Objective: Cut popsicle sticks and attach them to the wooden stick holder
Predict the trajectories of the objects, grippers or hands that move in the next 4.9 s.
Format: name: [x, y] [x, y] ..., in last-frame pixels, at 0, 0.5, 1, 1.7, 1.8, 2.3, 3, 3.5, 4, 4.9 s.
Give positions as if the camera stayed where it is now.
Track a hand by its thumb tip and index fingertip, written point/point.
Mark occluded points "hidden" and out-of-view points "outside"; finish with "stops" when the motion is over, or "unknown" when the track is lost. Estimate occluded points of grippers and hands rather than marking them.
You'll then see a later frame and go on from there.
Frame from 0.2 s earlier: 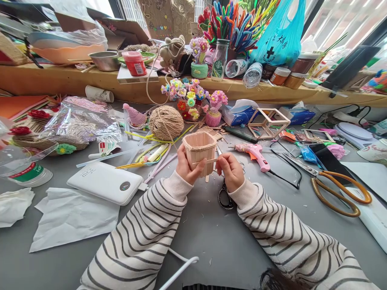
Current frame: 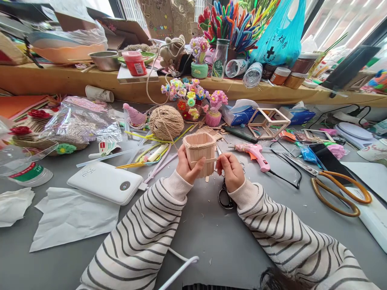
wooden stick holder: [200, 154] [202, 159] [202, 159] [185, 145] [184, 145] [189, 145] [185, 144] stops
thin popsicle stick: [210, 160] [208, 159] [208, 160] [210, 152] [211, 152] [214, 168] [214, 170] [214, 169] [212, 168] [209, 165]
large black-handled scissors: [225, 186] [225, 186] [225, 186] [225, 186] [225, 186] [225, 186] [225, 186] [225, 186] [225, 186] [229, 174]
left hand: [204, 158]/[191, 142] [201, 154]/[197, 148] [202, 155]/[196, 148] [198, 157]/[172, 141] [198, 158]/[172, 140] [198, 161]/[200, 156] [218, 177]/[216, 172] [218, 175]/[210, 178] [217, 172]/[212, 172] [211, 164]/[205, 166]
right hand: [222, 157]/[218, 162] [218, 164]/[213, 156] [217, 163]/[214, 158] [219, 156]/[222, 156] [220, 155]/[223, 155] [222, 162]/[220, 161] [220, 167]/[217, 161] [219, 164]/[212, 167] [219, 170]/[209, 164] [222, 185]/[235, 186]

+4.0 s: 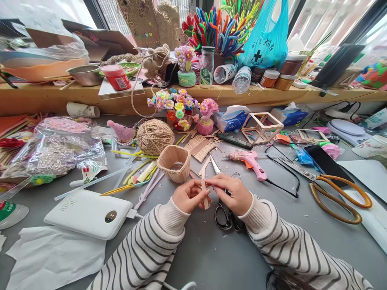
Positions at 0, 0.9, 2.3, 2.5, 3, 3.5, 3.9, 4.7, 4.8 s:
thin popsicle stick: [207, 186] [203, 183] [201, 175] [201, 177] [201, 177] [200, 179] [200, 181] stops
large black-handled scissors: [224, 205] [224, 191] [230, 210] [230, 211] [229, 213] [229, 215] [229, 215] stops
left hand: [212, 191]/[208, 189] [205, 182]/[199, 183] [202, 171]/[199, 181] [204, 173]/[199, 182] [206, 173]/[200, 181] [206, 173]/[208, 188] [208, 174]/[207, 193] [210, 177]/[208, 199] [210, 177]/[208, 199]
right hand: [214, 187]/[203, 182] [219, 201]/[233, 200] [241, 243]/[231, 232] [240, 247]/[232, 234] [234, 243]/[233, 237] [235, 245]/[233, 239] [245, 257]/[231, 240] [242, 264]/[238, 245] [239, 262]/[238, 245]

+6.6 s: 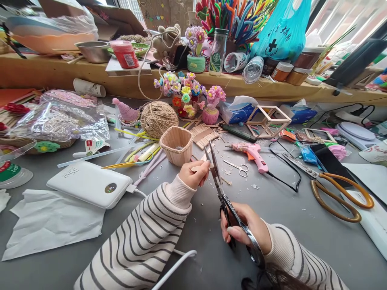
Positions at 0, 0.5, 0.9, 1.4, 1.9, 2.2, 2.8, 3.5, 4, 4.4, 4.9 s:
large black-handled scissors: [224, 199] [222, 195] [223, 195] [220, 191] [218, 190] [219, 189] [219, 189] [216, 186] [215, 184] stops
left hand: [211, 162]/[206, 182] [212, 162]/[206, 181] [211, 161]/[206, 181] [210, 162]/[203, 180] [210, 160]/[203, 179] [209, 160]/[202, 180] [208, 160]/[202, 179] [206, 160]/[202, 178] stops
right hand: [226, 236]/[227, 228] [230, 227]/[220, 221] [227, 227]/[225, 222] [229, 221]/[223, 220] [223, 221]/[222, 218] [225, 217]/[222, 217] [226, 216]/[221, 215] [220, 214]/[218, 214] [222, 209]/[216, 212] [218, 208]/[217, 214] [219, 205]/[218, 211]

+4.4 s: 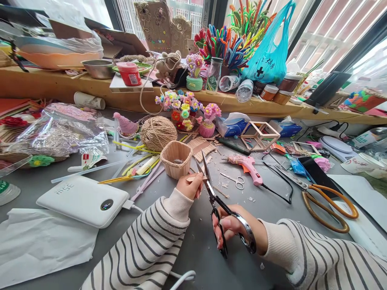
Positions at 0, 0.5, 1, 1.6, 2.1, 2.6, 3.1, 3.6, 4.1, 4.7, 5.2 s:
large black-handled scissors: [214, 198] [214, 195] [214, 195] [213, 195] [213, 195] [223, 196] [226, 208] stops
left hand: [203, 173]/[200, 191] [206, 172]/[200, 189] [204, 173]/[201, 187] [205, 173]/[200, 188] [204, 172]/[200, 186] [209, 172]/[207, 187] [207, 172]/[210, 186] [208, 173]/[210, 187] [208, 173]/[207, 190] [208, 173]/[205, 192] [207, 172]/[203, 190]
right hand: [219, 223]/[217, 230] [219, 220]/[218, 227] [218, 211]/[217, 224] [220, 206]/[215, 225] [216, 214]/[217, 222] [222, 209]/[226, 217] [244, 247]/[225, 233] [242, 245]/[223, 232] [239, 242]/[223, 231] [238, 239]/[230, 237] [244, 239]/[231, 239]

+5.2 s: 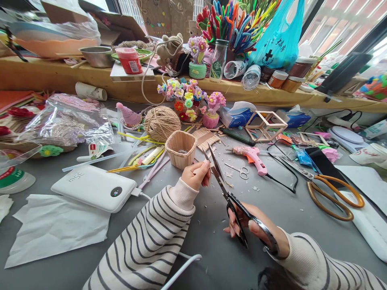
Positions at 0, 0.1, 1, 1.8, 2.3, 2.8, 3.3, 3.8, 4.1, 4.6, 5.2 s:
large black-handled scissors: [228, 196] [228, 196] [229, 197] [229, 195] [227, 194] [226, 193] [227, 194] [226, 190] [227, 193] [225, 191] [222, 189]
right hand: [249, 224]/[235, 224] [249, 225]/[236, 225] [244, 222]/[237, 225] [236, 221]/[234, 220] [230, 216]/[231, 219] [235, 221]/[231, 221] [232, 219]/[230, 221] [234, 212]/[231, 216] [232, 218]/[230, 220] [233, 211]/[227, 215] [233, 209]/[224, 215]

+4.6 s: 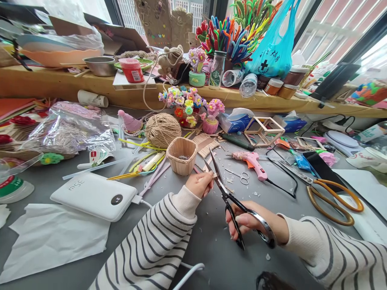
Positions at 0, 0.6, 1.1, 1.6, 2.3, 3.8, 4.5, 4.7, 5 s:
thin popsicle stick: [207, 177] [206, 178] [206, 176] [205, 175] [206, 175] [207, 176] [207, 176] [208, 176] [214, 173]
large black-handled scissors: [227, 197] [224, 195] [225, 193] [227, 194] [229, 196] [226, 198] [228, 186] [226, 184] [225, 185]
left hand: [215, 170]/[211, 189] [214, 170]/[210, 188] [213, 169]/[209, 187] [212, 169]/[208, 185] [214, 168]/[211, 189] [215, 169]/[209, 189] [215, 169]/[215, 186] [216, 171]/[218, 185] [216, 176]/[219, 178]
right hand: [235, 218]/[228, 222] [235, 216]/[226, 222] [235, 218]/[231, 221] [245, 212]/[238, 219] [256, 223]/[238, 224] [235, 230]/[230, 225] [226, 202]/[234, 205] [226, 200]/[235, 202] [222, 174]/[221, 171]

